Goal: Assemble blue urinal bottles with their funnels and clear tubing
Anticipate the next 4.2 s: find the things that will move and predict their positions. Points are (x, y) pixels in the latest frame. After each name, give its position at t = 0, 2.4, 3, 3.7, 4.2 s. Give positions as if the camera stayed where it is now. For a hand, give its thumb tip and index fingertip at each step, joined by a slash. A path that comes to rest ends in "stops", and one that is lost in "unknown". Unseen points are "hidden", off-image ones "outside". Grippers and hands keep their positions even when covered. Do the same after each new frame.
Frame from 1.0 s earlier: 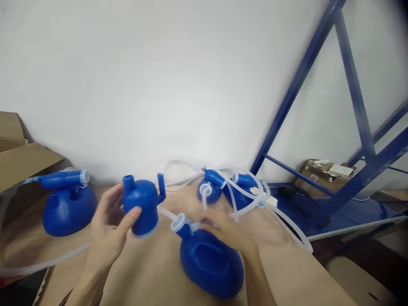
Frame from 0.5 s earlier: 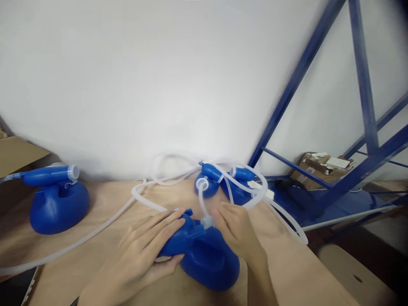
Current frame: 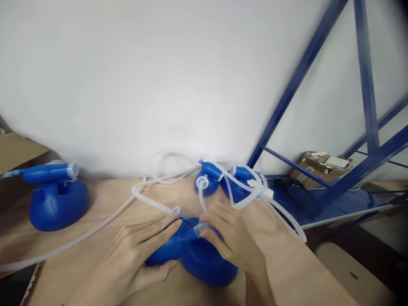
blue funnel with handle: (169, 245) hidden (165, 230) (167, 240) hidden
clear tubing: (148, 201) (241, 200) (249, 199) (251, 214) (244, 200)
right hand: (201, 228)/(199, 227) (229, 213)/(211, 208) (213, 208)/(216, 189) (226, 208)/(211, 203) (224, 212)/(208, 202)

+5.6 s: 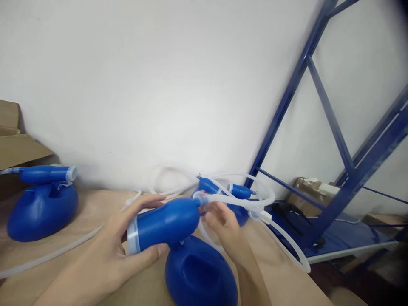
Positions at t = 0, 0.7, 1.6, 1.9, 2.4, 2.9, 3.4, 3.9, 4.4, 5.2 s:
blue funnel with handle: (164, 224) (195, 270) (114, 205) (101, 195) (102, 184) (101, 188) stops
blue urinal bottle: (201, 274) outside (129, 241) (116, 229) (111, 213) (111, 219) stops
clear tubing: (242, 202) (146, 215) (105, 185) (96, 178) (143, 179) (153, 182) (159, 175) (147, 188) stops
blue urinal bottle: (205, 192) (205, 192) (205, 192) (208, 220) (196, 296) (190, 276) (213, 285) outside (180, 297) (180, 297)
blue funnel with handle: (209, 185) (209, 185) (209, 185) (208, 198) (193, 235) (189, 234) (195, 258) (178, 258) (163, 254) (163, 251)
clear tubing: (208, 238) (208, 238) (212, 252) (208, 282) (224, 278) (234, 245) stops
translucent cap with strap: hidden hidden hidden hidden (201, 249) (194, 255) (195, 280) (166, 276) (144, 261) (141, 246)
white plastic ring: (200, 198) (200, 198) (200, 198) (197, 216) (164, 259) (160, 251) (165, 268) hidden hidden hidden
left hand: (161, 238)/(159, 196) (190, 268)/(186, 248) unknown
right hand: (202, 211)/(199, 200) (191, 300)/(197, 269) (203, 254)/(201, 244) (188, 283)/(185, 280) (180, 276)/(175, 272) (191, 243)/(188, 208) (200, 300)/(191, 225) outside/(170, 237) (151, 272)/(159, 229) (179, 268)/(164, 225)

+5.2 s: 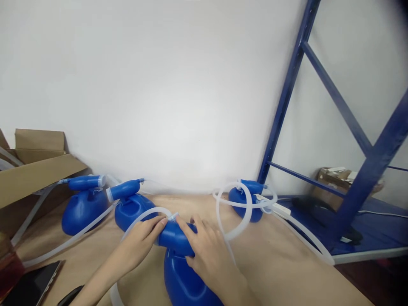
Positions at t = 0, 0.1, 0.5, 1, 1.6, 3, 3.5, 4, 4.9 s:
blue funnel with handle: (177, 237) (178, 232) (180, 228) (172, 220) (186, 200) (195, 212) (204, 210) (191, 210) (154, 216)
clear tubing: (237, 229) (237, 229) (237, 229) (237, 229) (237, 229) (237, 229) (237, 229) (237, 229) (218, 194)
translucent cap with strap: (157, 232) (162, 226) (161, 218) (154, 210) (154, 201) hidden (176, 216) stops
white plastic ring: hidden hidden hidden hidden (165, 190) (173, 208) (169, 213) (166, 218) hidden
left hand: (167, 217)/(171, 223) (168, 213)/(173, 223) (164, 205)/(170, 203) (158, 197)/(163, 197) (149, 194)/(152, 198) (175, 210)/(174, 221) unknown
right hand: (191, 253)/(176, 215) (195, 249)/(177, 212) (194, 234)/(183, 215) (185, 223)/(174, 207) (184, 209)/(184, 186) (200, 223)/(193, 196) (210, 218)/(205, 190) (196, 223)/(194, 193) (188, 201)/(183, 195)

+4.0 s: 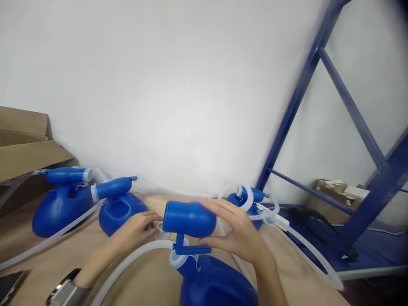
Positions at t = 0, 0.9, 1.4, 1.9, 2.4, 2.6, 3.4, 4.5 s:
blue urinal bottle: (215, 284) (215, 284) (215, 284) (215, 284) (215, 284) (215, 284) (215, 284) (206, 298)
blue funnel with handle: (189, 218) (146, 226) (152, 226) (151, 223) (150, 220) (147, 212) (154, 227) hidden
clear tubing: (245, 204) (224, 204) (229, 202) (231, 200) (223, 196) (217, 195) (220, 202) (221, 230)
white plastic ring: (178, 256) (178, 256) (178, 256) (178, 256) (178, 256) (178, 256) (178, 256) (169, 254)
left hand: (160, 216)/(161, 219) (149, 237)/(140, 203) (160, 235)/(141, 204) unknown
right hand: (197, 238)/(197, 201) (190, 211)/(183, 203) (197, 204)/(188, 203) (197, 206)/(194, 208) (195, 209)/(186, 205) (198, 208)/(190, 200) (187, 217)/(208, 228) (181, 263)/(187, 262)

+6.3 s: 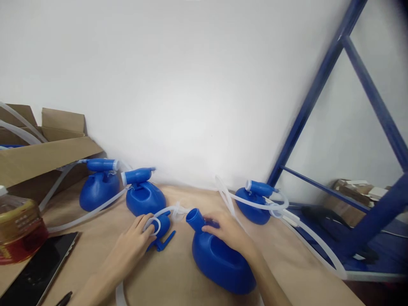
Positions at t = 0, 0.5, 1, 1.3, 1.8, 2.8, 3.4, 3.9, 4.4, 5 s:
blue urinal bottle: (221, 259) (216, 252) (216, 252) (216, 252) (220, 256) (221, 260) stops
blue funnel with handle: (160, 228) (184, 234) (209, 212) (210, 219) (117, 224) (128, 233) stops
white plastic ring: (180, 208) (180, 208) (180, 208) (180, 208) (180, 208) (187, 200) (195, 192) (195, 215) (201, 211) (193, 226)
white plastic ring: (152, 226) (154, 229) (186, 205) (190, 216) (122, 200) hidden hidden hidden (151, 217) hidden
left hand: (153, 229)/(154, 232) (168, 237)/(155, 230) (194, 203)/(195, 187) (200, 223)/(204, 194) (128, 205)/(123, 203) (189, 206)/(189, 201) (192, 198)/(189, 196) (186, 226)/(189, 214) (201, 227)/(203, 212) (178, 220)/(177, 210)
right hand: (201, 227)/(198, 218) (189, 281)/(187, 213) (211, 225)/(212, 200) (223, 219)/(208, 207) (202, 230)/(200, 219) (211, 260)/(199, 226) (211, 260)/(201, 227) (207, 255)/(198, 226) (209, 248)/(200, 224) (208, 253)/(200, 227)

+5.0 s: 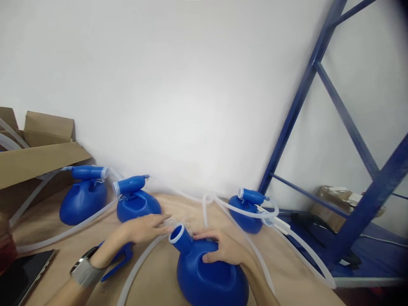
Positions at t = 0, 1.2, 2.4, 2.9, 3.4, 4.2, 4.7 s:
blue funnel with handle: (112, 253) (160, 215) (161, 229) (165, 223) (198, 230) (223, 223) (225, 226)
translucent cap with strap: (171, 224) (171, 224) (186, 228) (189, 210) (232, 196) hidden (236, 203)
left hand: (169, 231)/(168, 220) (182, 225)/(184, 218) (179, 225)/(181, 218) (184, 212)/(185, 202) (195, 213)/(186, 193) (205, 227)/(205, 202) (203, 237)/(207, 199)
right hand: (200, 267)/(192, 238) (194, 245)/(189, 235) (196, 238)/(190, 233) (197, 237)/(191, 227) (178, 255)/(192, 203) (210, 242)/(211, 210) (218, 242)/(211, 214)

